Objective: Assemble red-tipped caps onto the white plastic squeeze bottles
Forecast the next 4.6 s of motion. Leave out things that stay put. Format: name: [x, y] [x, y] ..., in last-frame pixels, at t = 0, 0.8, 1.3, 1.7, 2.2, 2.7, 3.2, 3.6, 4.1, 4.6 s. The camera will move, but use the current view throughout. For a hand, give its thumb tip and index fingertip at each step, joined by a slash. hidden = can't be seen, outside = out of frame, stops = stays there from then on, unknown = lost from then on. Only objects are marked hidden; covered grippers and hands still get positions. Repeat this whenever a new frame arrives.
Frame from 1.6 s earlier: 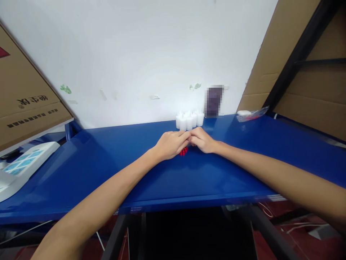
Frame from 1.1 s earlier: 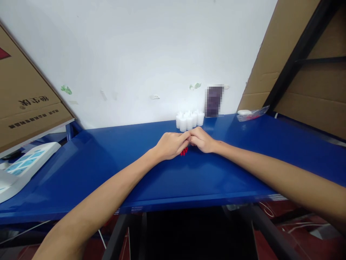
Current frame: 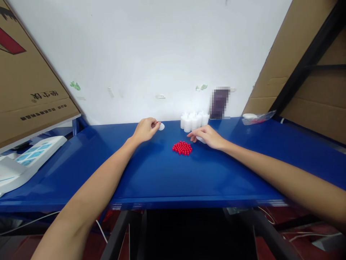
white nozzle cap with red tip: [161, 127] hidden hidden [160, 134] [160, 134] [160, 134] [160, 134] [160, 134] [160, 134] hidden
white nozzle cap with red tip: [201, 139] [198, 138] hidden hidden hidden hidden [160, 122] [160, 130] stops
left hand: [160, 123]/[155, 129] [169, 129]/[166, 130] [187, 136]/[184, 136] [191, 137]/[191, 137] [188, 142]/[194, 141] [187, 139]/[191, 138] [158, 119]/[157, 121] [159, 126]/[157, 128] [159, 125]/[154, 131] [169, 142]/[162, 141]
right hand: [192, 133]/[189, 139] [190, 131]/[197, 140] [188, 136]/[195, 146] [189, 137]/[192, 143] [187, 138]/[193, 147] [187, 138]/[190, 143] [190, 131]/[195, 138] [191, 133]/[198, 141] [194, 134]/[195, 136] [194, 130]/[199, 138]

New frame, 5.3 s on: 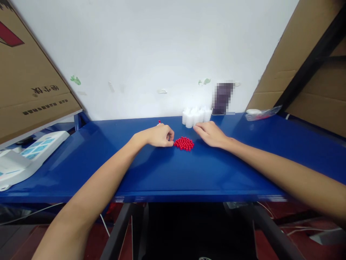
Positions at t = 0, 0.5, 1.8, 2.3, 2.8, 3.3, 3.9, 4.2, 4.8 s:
white nozzle cap with red tip: hidden hidden hidden hidden hidden hidden [199, 135] [202, 127] hidden
left hand: [172, 144]/[170, 145] [176, 146]/[172, 145] [177, 144]/[172, 144] [176, 143]/[170, 143] [178, 143]/[171, 145] [178, 140]/[171, 144] [192, 127]/[189, 134] [200, 119]/[196, 129] [197, 131]/[195, 135]
right hand: [194, 127]/[202, 135] [193, 128]/[201, 135] [192, 129]/[200, 136] [192, 130]/[200, 136] [192, 130]/[200, 136] [195, 127]/[200, 137] [193, 125]/[193, 140] [200, 113]/[197, 132] [197, 124]/[202, 137]

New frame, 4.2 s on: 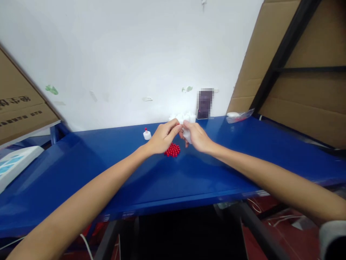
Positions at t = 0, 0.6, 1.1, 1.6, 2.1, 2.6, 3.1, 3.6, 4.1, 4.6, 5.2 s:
white nozzle cap with red tip: [186, 134] hidden hidden hidden [155, 117] [147, 127] [146, 131] stops
white nozzle cap with red tip: hidden hidden hidden hidden hidden hidden hidden [185, 135] [179, 129] [178, 131] [178, 133]
left hand: [183, 126]/[182, 135] [182, 138]/[181, 142] [182, 142]/[178, 146] [184, 143]/[181, 148] [154, 115]/[150, 122] [145, 126]/[141, 131] [149, 121]/[144, 130] [160, 128]/[153, 135] [172, 130]/[170, 132] [176, 135]/[173, 136] [176, 136]/[173, 137]
right hand: [183, 120]/[182, 138] [181, 131]/[188, 143] [182, 141]/[180, 138] [181, 139]/[179, 137] [182, 128]/[185, 133] [189, 130]/[188, 132] [186, 131]/[181, 135] [186, 138]/[179, 133] [180, 132]/[176, 125] [178, 135]/[171, 130] [175, 135]/[171, 136]

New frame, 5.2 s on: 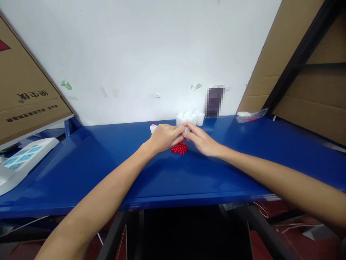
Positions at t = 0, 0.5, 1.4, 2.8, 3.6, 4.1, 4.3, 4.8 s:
white nozzle cap with red tip: [187, 130] [186, 128] [153, 123] stops
white nozzle cap with red tip: hidden hidden [193, 135] [189, 131] [175, 121] [166, 116] [147, 110] [149, 117]
left hand: [183, 133]/[180, 135] [182, 124]/[176, 133] [154, 117]/[146, 125] [187, 132]/[185, 130] [183, 135]/[190, 132] [165, 115]/[166, 115] [147, 108]/[147, 110] [152, 116]/[151, 117]
right hand: [182, 133]/[179, 133] [190, 122]/[182, 126] [194, 134]/[188, 136] [188, 134]/[182, 134] [184, 135]/[186, 135] [189, 125]/[185, 131] [197, 125]/[199, 133] [199, 123]/[193, 124]

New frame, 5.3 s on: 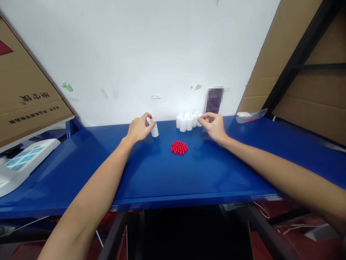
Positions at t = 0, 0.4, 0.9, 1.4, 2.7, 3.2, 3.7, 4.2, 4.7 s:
white plastic squeeze bottle: [189, 125] [189, 125] [191, 126] [191, 127] [190, 132] stops
left hand: [154, 122]/[152, 120] [157, 134]/[152, 127] [156, 132]/[153, 129] [162, 144]/[156, 143] [174, 146]/[176, 143] [174, 145]/[175, 144] [173, 145]/[173, 144] [170, 145]/[171, 142] [174, 143]/[166, 144]
right hand: [199, 119]/[200, 122] [194, 126]/[193, 115] [194, 121]/[197, 122] [191, 120]/[191, 121] [189, 126]/[192, 127] stops

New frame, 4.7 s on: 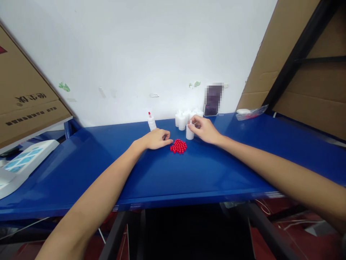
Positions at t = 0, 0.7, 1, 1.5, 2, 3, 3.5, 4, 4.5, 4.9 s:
white plastic squeeze bottle: [190, 131] [188, 131] [188, 129] [187, 132] [189, 133] [179, 126] [174, 122] [163, 133] hidden hidden
small red tip: hidden hidden hidden hidden [183, 131] [173, 122] [168, 118] [160, 128] hidden hidden
left hand: [173, 142]/[166, 143] [176, 140]/[167, 144] [175, 139]/[167, 143] [183, 132]/[177, 136] [185, 134]/[179, 138] [187, 140]/[183, 142] [173, 119]/[168, 130] [168, 127]/[159, 135] [190, 136]/[179, 140] [191, 137]/[180, 141]
right hand: [188, 125]/[192, 126] [186, 128]/[183, 128] [186, 130]/[184, 131] [185, 134]/[183, 132] [185, 136]/[184, 134] [181, 137]/[190, 141] [184, 128]/[192, 139] [184, 129]/[187, 135] [186, 125]/[190, 137] [191, 120]/[191, 132]

